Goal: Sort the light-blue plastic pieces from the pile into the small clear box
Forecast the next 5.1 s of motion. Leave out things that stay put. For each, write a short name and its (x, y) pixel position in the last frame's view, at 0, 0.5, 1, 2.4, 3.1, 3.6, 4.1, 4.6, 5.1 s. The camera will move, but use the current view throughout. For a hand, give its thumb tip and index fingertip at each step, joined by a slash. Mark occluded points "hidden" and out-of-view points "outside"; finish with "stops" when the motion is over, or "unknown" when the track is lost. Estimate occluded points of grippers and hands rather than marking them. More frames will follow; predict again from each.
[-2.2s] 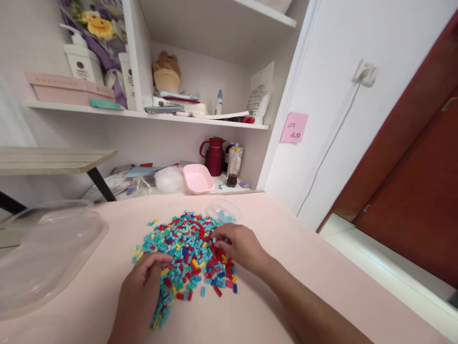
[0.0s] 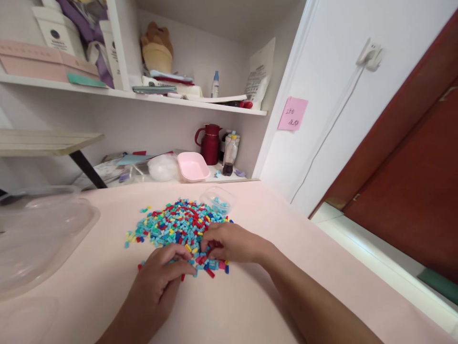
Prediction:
light-blue plastic piece: hidden hidden (198, 268) (199, 271) (233, 194) hidden hidden hidden hidden
light-blue plastic piece: hidden hidden hidden hidden (190, 273) (190, 273) (190, 277) (229, 196) hidden
left hand: (179, 270)/(196, 275) (181, 273)/(199, 276) (178, 270)/(198, 271) (172, 264)/(186, 272) (174, 260)/(184, 269) (166, 259)/(181, 264) (166, 262)/(182, 266) (173, 257)/(181, 263) (185, 268)/(197, 266)
right hand: (214, 257)/(205, 255) (207, 265)/(199, 265) (202, 275)/(199, 269) (205, 275)/(203, 273) (233, 198)/(228, 192) (195, 267)/(194, 268) (195, 279)/(192, 277) (231, 197)/(227, 195) (219, 221)/(214, 221)

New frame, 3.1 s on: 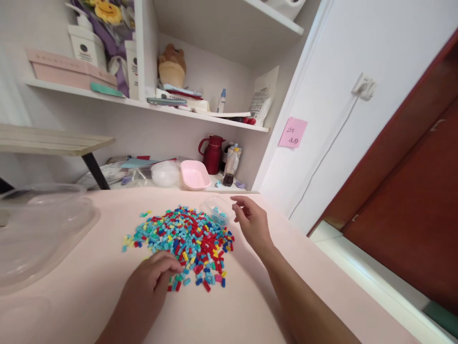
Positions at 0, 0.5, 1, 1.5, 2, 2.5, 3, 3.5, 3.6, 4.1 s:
light-blue plastic piece: (187, 282) (187, 282) (186, 286) (229, 206) hidden hidden hidden hidden hidden hidden
light-blue plastic piece: hidden hidden hidden hidden hidden hidden (212, 261) (208, 244) (209, 237) (231, 204)
left hand: (172, 266)/(181, 277) (164, 265)/(178, 272) (164, 268)/(179, 274) (171, 263)/(178, 270) (182, 276)/(194, 275) (181, 288)/(206, 274) (182, 284)/(200, 276) (181, 282)/(198, 278) (182, 283)/(198, 278) (187, 286)/(203, 282)
right hand: (234, 208)/(229, 202) (192, 276)/(191, 277) (191, 288)/(188, 286) (231, 207)/(228, 205) (219, 230)/(213, 230) (216, 270)/(206, 267) (219, 263)/(210, 265) (211, 245)/(206, 244) (212, 240)/(207, 238) (234, 206)/(233, 198)

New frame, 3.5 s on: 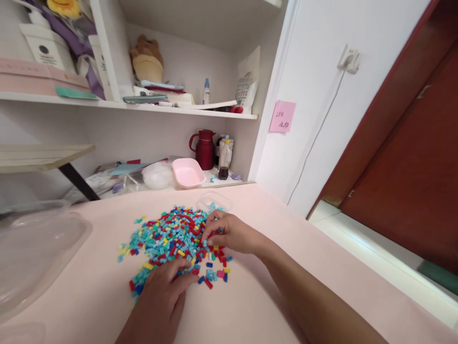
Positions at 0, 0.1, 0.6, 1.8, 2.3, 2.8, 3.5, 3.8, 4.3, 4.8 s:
light-blue plastic piece: (205, 243) (206, 236) (225, 199) hidden hidden hidden hidden hidden hidden hidden
light-blue plastic piece: hidden hidden hidden (192, 291) (189, 299) (190, 300) (222, 200) hidden hidden hidden
left hand: (181, 286)/(199, 279) (182, 287)/(198, 279) (187, 289)/(203, 283) (172, 273)/(186, 268) (168, 270)/(181, 267) (169, 271)/(181, 267) (170, 266)/(180, 263) (170, 268)/(180, 263) (181, 280)/(195, 280) (180, 275)/(193, 274)
right hand: (208, 244)/(202, 243) (208, 238)/(204, 237) (228, 201)/(227, 193) (199, 278)/(189, 283) (193, 308)/(196, 296) (196, 306)/(191, 299) (221, 205)/(222, 202) (237, 192)/(232, 191) (209, 281)/(199, 283) (207, 276)/(202, 283)

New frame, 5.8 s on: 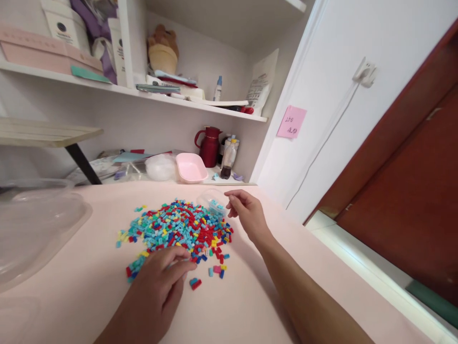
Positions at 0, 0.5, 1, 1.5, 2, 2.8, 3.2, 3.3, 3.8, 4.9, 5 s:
light-blue plastic piece: (210, 272) (210, 272) (210, 272) (211, 271) (194, 269) (187, 249) (191, 232) (191, 228) (229, 200) hidden hidden
left hand: (181, 276)/(196, 269) (196, 301)/(214, 290) (186, 279)/(199, 270) (166, 255)/(176, 252) (152, 250)/(164, 247) (133, 252)/(149, 249) (155, 249)/(167, 246) (154, 248)/(165, 243) (144, 247)/(155, 246) (151, 236)/(161, 231) (155, 237)/(165, 232)
right hand: (231, 197)/(226, 196) (210, 221)/(201, 223) (210, 245)/(207, 248) (217, 279)/(214, 273) (202, 267)/(201, 270) (185, 245)/(188, 249) (189, 231)/(194, 236) (191, 228)/(195, 234) (232, 198)/(228, 198) (204, 227)/(196, 230) (210, 221)/(205, 227)

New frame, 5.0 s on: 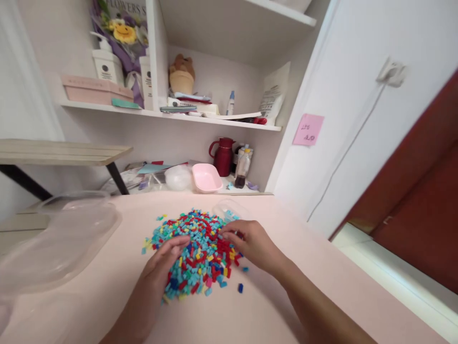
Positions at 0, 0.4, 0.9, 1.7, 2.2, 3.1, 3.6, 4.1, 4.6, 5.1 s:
pile of colourful plastic pieces: (196, 248) (199, 247) (195, 250) (189, 245) (193, 248) (194, 242) (195, 244) (194, 240) stops
left hand: (177, 246)/(185, 241) (160, 244)/(163, 241) (182, 258)/(190, 256) (166, 247)/(172, 245) (166, 249)/(166, 245) (145, 247)/(147, 244) (167, 245)/(168, 243) (135, 240)/(139, 240) (202, 279)/(212, 272) (203, 286)/(217, 279)
right hand: (227, 232)/(222, 237) (256, 239)/(253, 241) (219, 253)/(207, 248) (190, 296)/(188, 298) (214, 255)/(208, 259) (182, 327)/(169, 300) (213, 254)/(202, 256) (187, 315)/(176, 291) (229, 240)/(222, 240) (228, 255)/(213, 246)

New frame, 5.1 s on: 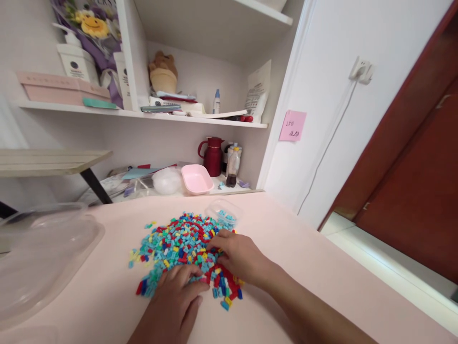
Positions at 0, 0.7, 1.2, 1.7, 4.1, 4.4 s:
light-blue plastic piece: hidden (210, 251) (203, 254) (208, 256) (239, 205) hidden
left hand: (197, 297)/(213, 287) (196, 288)/(208, 287) (190, 280)/(194, 266) (187, 276)/(195, 271) (192, 278)/(193, 275) (190, 276)/(191, 273)
right hand: (222, 259)/(207, 251) (214, 257)/(208, 250) (202, 261)/(203, 252) (208, 263)/(210, 254) (242, 208)/(237, 202) (237, 215)/(232, 216)

